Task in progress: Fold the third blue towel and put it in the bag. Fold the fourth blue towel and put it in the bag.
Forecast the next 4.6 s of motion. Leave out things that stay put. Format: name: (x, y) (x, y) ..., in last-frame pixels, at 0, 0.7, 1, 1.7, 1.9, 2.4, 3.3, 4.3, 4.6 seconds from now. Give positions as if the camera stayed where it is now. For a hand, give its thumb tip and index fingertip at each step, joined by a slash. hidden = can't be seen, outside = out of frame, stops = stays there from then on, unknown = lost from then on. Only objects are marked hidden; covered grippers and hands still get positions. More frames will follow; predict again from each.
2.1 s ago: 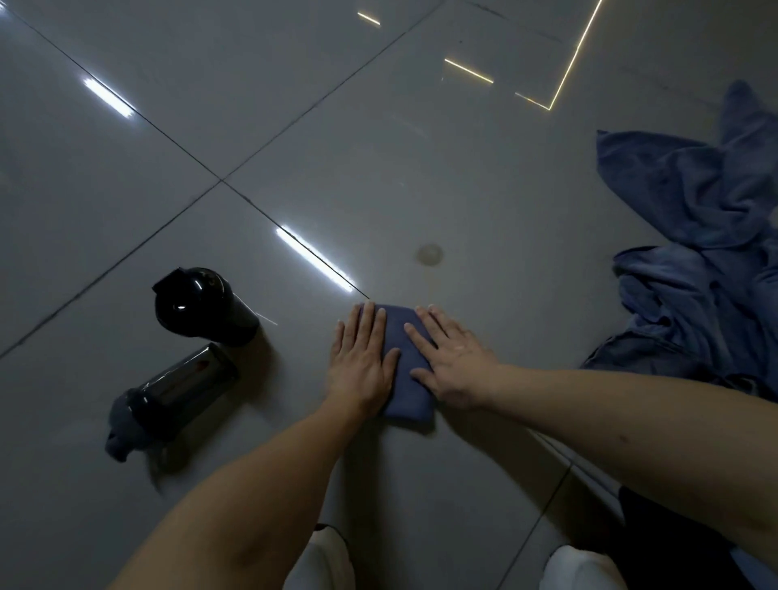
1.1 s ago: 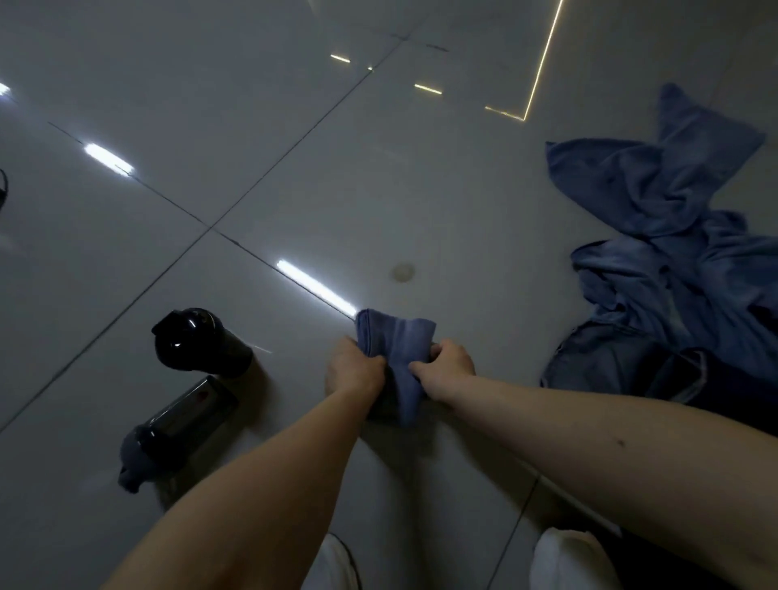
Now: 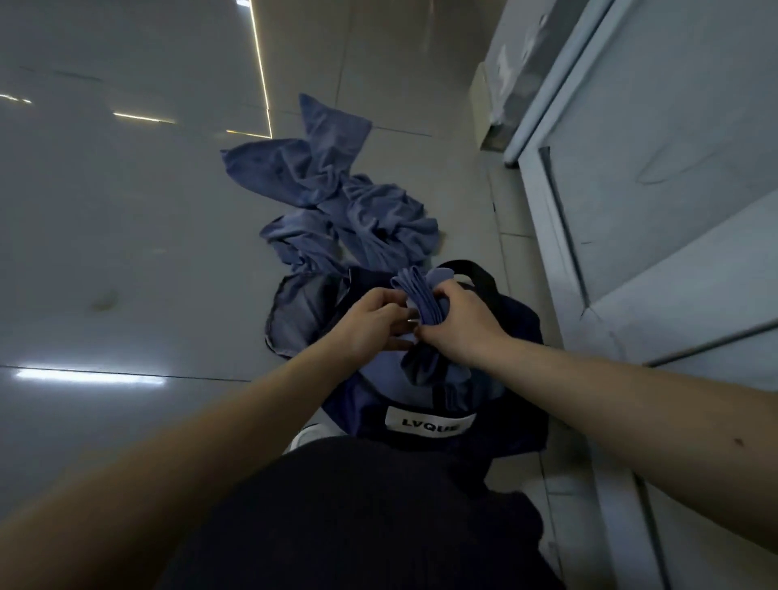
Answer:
blue towel: (422, 298) (421, 356) (409, 352) (393, 341) (391, 329) (400, 362) (385, 363) (375, 355) (375, 355)
blue towel: (304, 240) (304, 240) (304, 240) (304, 240) (304, 240) (304, 240) (304, 240) (302, 239) (291, 225)
navy duffel bag: (419, 377) (415, 374) (412, 372) (410, 365) (411, 363) (410, 362) (390, 344) stops
left hand: (404, 311)/(408, 307) (368, 372)/(356, 380) (366, 379)/(347, 383) (358, 367)/(351, 366) (355, 362)/(348, 362) (365, 414)/(359, 398) (357, 401)/(357, 372) (285, 255)/(281, 250) (277, 216)/(278, 221)
right hand: (412, 328)/(427, 301) (423, 372)/(436, 339) (418, 375)/(420, 344) (394, 361)/(409, 343) (386, 349)/(400, 339) (412, 385)/(407, 338) (425, 385)/(392, 340) (313, 257)/(321, 258) (292, 207)/(302, 222)

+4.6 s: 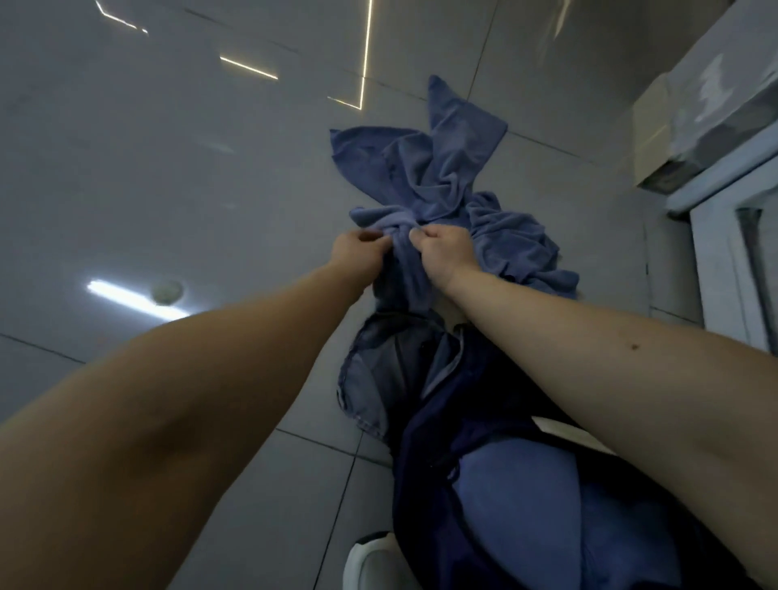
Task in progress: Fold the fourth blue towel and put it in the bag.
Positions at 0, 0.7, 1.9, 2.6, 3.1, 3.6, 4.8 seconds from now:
blue towel: (401, 249) (1, 224) (53, 501) (3, 521) outside outside hidden
left hand: (391, 239)/(389, 244) outside outside outside outside outside unknown
right hand: (415, 233)/(424, 258) outside outside/(27, 271) outside outside outside unknown

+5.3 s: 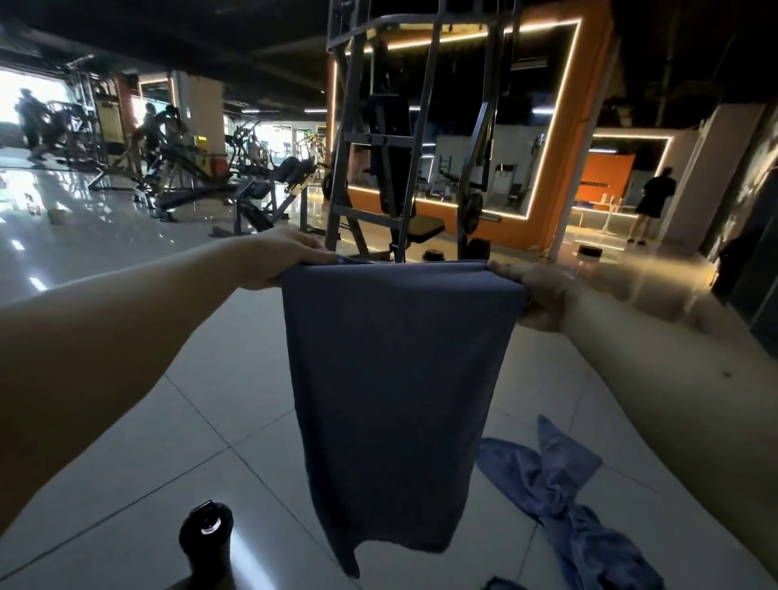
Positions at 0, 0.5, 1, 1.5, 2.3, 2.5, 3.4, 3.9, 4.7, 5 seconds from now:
blue towel: (391, 395) (386, 425) (404, 362) (375, 509) (371, 574) (372, 556) (370, 557) (369, 520) (391, 474) (384, 520)
left hand: (338, 259)/(331, 269) (341, 292)/(338, 296) (348, 302)/(343, 307) (312, 560)/(303, 560) (317, 517)/(314, 518) (320, 486)/(318, 489) (335, 484)/(334, 482) (326, 458)/(327, 455) (322, 447)/(322, 442) (323, 474)/(322, 470)
right hand: (488, 266)/(480, 277) (456, 301)/(461, 304) (482, 311)/(483, 311) (455, 549)/(456, 551) (426, 518)/(431, 524) (419, 488)/(421, 491) (411, 484)/(411, 486) (423, 464)/(422, 465) (449, 445)/(451, 443) (449, 457)/(445, 460)

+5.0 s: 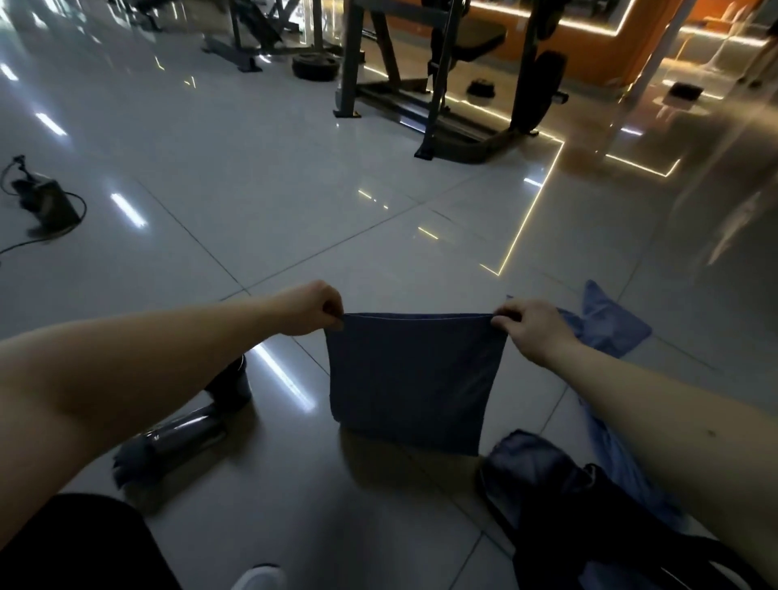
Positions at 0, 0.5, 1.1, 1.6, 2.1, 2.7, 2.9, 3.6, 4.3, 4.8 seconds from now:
blue towel: (411, 377) (418, 301) (393, 440) (395, 426) (394, 424) (396, 423) (402, 424) (386, 417) (362, 405) (356, 414)
left hand: (340, 324)/(338, 320) (351, 275)/(347, 270) (322, 503)/(326, 489) (341, 403)/(329, 399) (338, 387)/(330, 374) (378, 423)/(365, 390) (395, 430)/(395, 415) (350, 420)/(339, 407) (319, 411)/(323, 421) (335, 423)/(327, 423)
right hand: (496, 317)/(491, 320) (512, 279)/(503, 283) (468, 477)/(469, 484) (456, 398)/(457, 406) (447, 387)/(456, 380) (426, 431)/(435, 402) (451, 425)/(465, 412) (421, 407)/(426, 399) (331, 424)/(338, 410) (351, 454)/(370, 417)

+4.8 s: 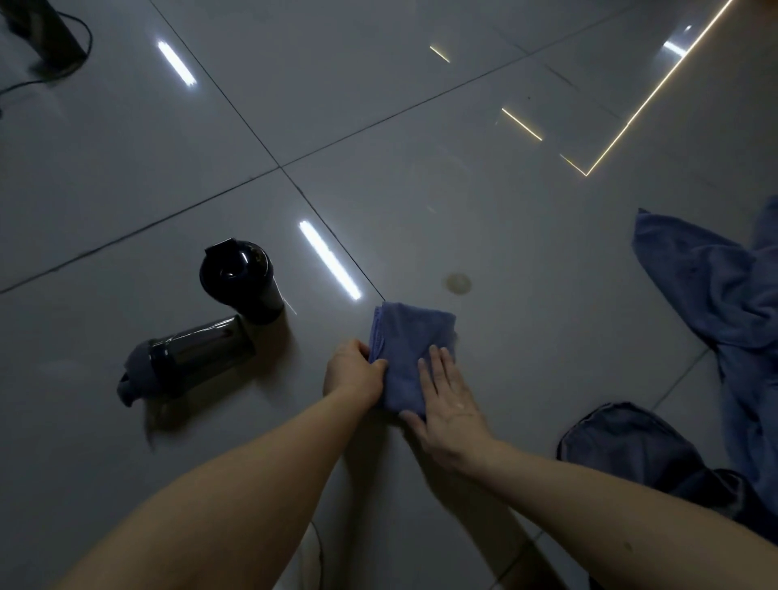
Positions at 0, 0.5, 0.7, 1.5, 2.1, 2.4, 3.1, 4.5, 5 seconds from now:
blue towel: (411, 353) (408, 358) (414, 359) (579, 384) outside outside outside outside outside
navy duffel bag: (656, 462) (656, 462) (656, 462) (656, 462) (656, 462) outside outside outside outside
left hand: (383, 359)/(373, 357) (386, 356)/(368, 354) (393, 356)/(364, 355) (559, 365)/(565, 338) outside outside outside outside outside
right hand: (401, 406)/(428, 357) (417, 362)/(429, 318) (445, 364)/(477, 343) (593, 402)/(591, 398) outside outside outside outside outside

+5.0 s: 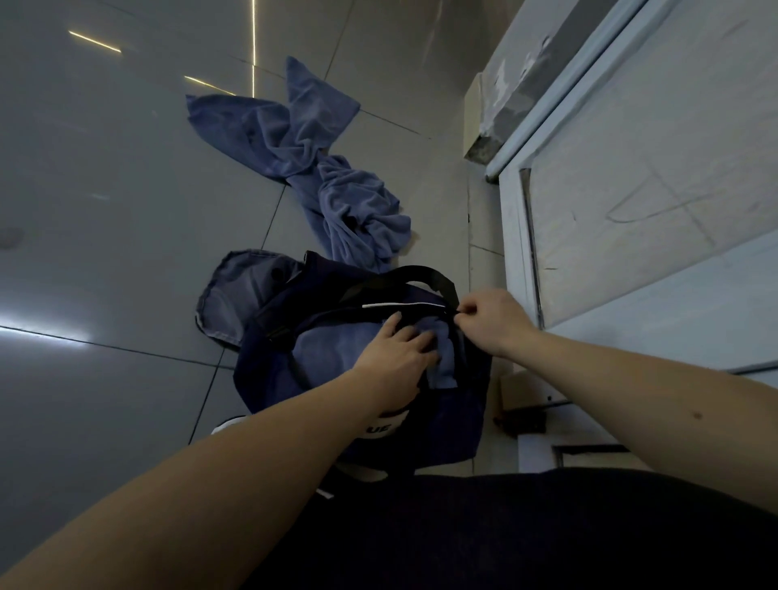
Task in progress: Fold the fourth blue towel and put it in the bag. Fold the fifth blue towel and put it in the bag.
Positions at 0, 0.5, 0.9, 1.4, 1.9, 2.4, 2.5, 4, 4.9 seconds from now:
blue towel: (438, 353) (426, 355) (417, 356) (417, 356) hidden hidden hidden hidden hidden
blue towel: (275, 128) (275, 128) (275, 128) (275, 128) (272, 121) (250, 123) (240, 123) outside hidden
navy duffel bag: (362, 359) (364, 358) (391, 359) (391, 359) (391, 359) (391, 359) (391, 359) (391, 359) hidden
left hand: (421, 377)/(438, 350) (404, 379)/(408, 360) (304, 307)/(313, 314) (191, 233)/(202, 225) (207, 188)/(205, 183) (199, 157)/(187, 133) (177, 147)/(167, 139) outside unknown
right hand: (459, 315)/(459, 325) (454, 316)/(455, 321) (371, 249)/(382, 260) (248, 206)/(251, 213) (261, 183)/(265, 163) (204, 148)/(210, 155) (192, 135)/(190, 139) outside unknown

